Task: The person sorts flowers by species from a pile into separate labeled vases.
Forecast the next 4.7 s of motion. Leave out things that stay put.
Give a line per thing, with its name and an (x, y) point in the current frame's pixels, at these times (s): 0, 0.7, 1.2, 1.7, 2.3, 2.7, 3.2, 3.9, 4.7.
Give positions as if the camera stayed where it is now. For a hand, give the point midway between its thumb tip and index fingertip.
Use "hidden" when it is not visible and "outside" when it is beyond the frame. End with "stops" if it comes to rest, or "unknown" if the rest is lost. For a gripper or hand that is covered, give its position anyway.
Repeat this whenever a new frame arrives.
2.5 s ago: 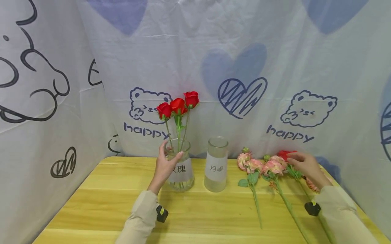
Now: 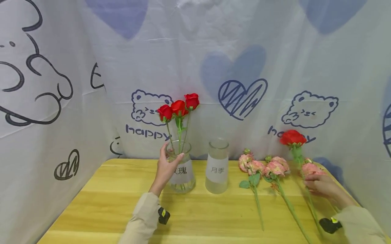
red rose: hidden (315, 144) (322, 143) (321, 141) (310, 127) (298, 115) (281, 106) (260, 110) (216, 90)

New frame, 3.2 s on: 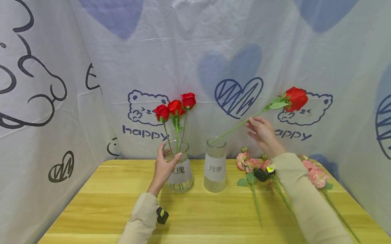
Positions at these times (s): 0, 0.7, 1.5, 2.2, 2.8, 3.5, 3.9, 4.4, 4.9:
red rose: (277, 104) (255, 109) (213, 89) (179, 106) (171, 120) stops
left hand: (173, 146) (173, 146) (173, 147) (172, 147) (173, 146) (172, 148) (170, 146) (194, 149) (210, 154)
right hand: (246, 118) (225, 120) (196, 120) (180, 127) (189, 127) (228, 131) (243, 138) (250, 150) (252, 160)

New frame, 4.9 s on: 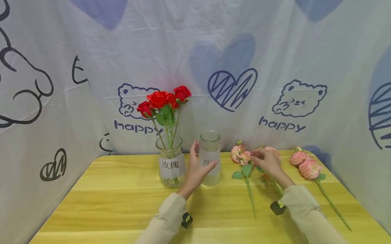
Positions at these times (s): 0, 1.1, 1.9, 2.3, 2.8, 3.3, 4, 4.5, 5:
pink flower stem: (244, 165) (243, 165) (244, 162) (248, 153) (262, 145) (271, 136) (271, 117) (264, 111) (243, 99)
right hand: (246, 153) (244, 175) (245, 175) (248, 168) (251, 158) (253, 147) (250, 125) (241, 118) (225, 117)

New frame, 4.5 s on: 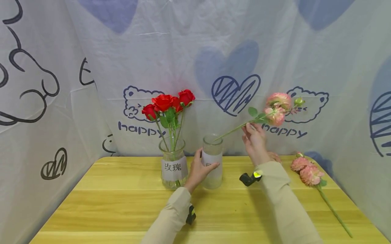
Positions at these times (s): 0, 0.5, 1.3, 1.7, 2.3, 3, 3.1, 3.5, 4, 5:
pink flower stem: (267, 116) (246, 103) (217, 109) (211, 133) stops
right hand: (244, 122) (228, 121) (213, 127) (219, 126) (228, 131) (252, 143) (256, 145) (263, 155) (272, 171) (274, 190)

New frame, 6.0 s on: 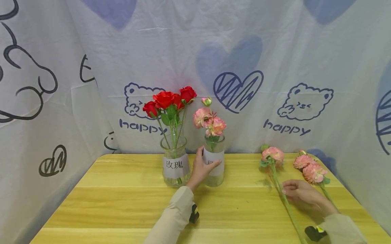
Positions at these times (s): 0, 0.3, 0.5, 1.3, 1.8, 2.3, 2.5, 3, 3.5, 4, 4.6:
pink flower stem: (272, 166) (274, 158) (281, 151) (302, 137) (311, 135) (317, 131) (318, 130) (314, 122) (306, 114) (295, 112) (286, 100)
right hand: (277, 185) (277, 180) (277, 176) (276, 158) (279, 149) (279, 142) (279, 139) (276, 131) (268, 121) (258, 120) (250, 116)

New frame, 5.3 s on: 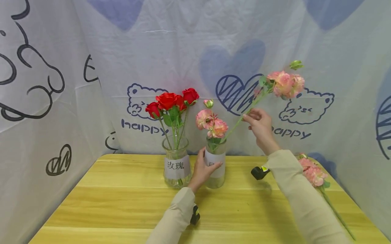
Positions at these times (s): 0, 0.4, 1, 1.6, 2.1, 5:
pink flower stem: (272, 88) (241, 83) (240, 87) (239, 99) stops
right hand: (241, 114) (227, 114) (225, 117) (239, 137) (270, 147) unknown

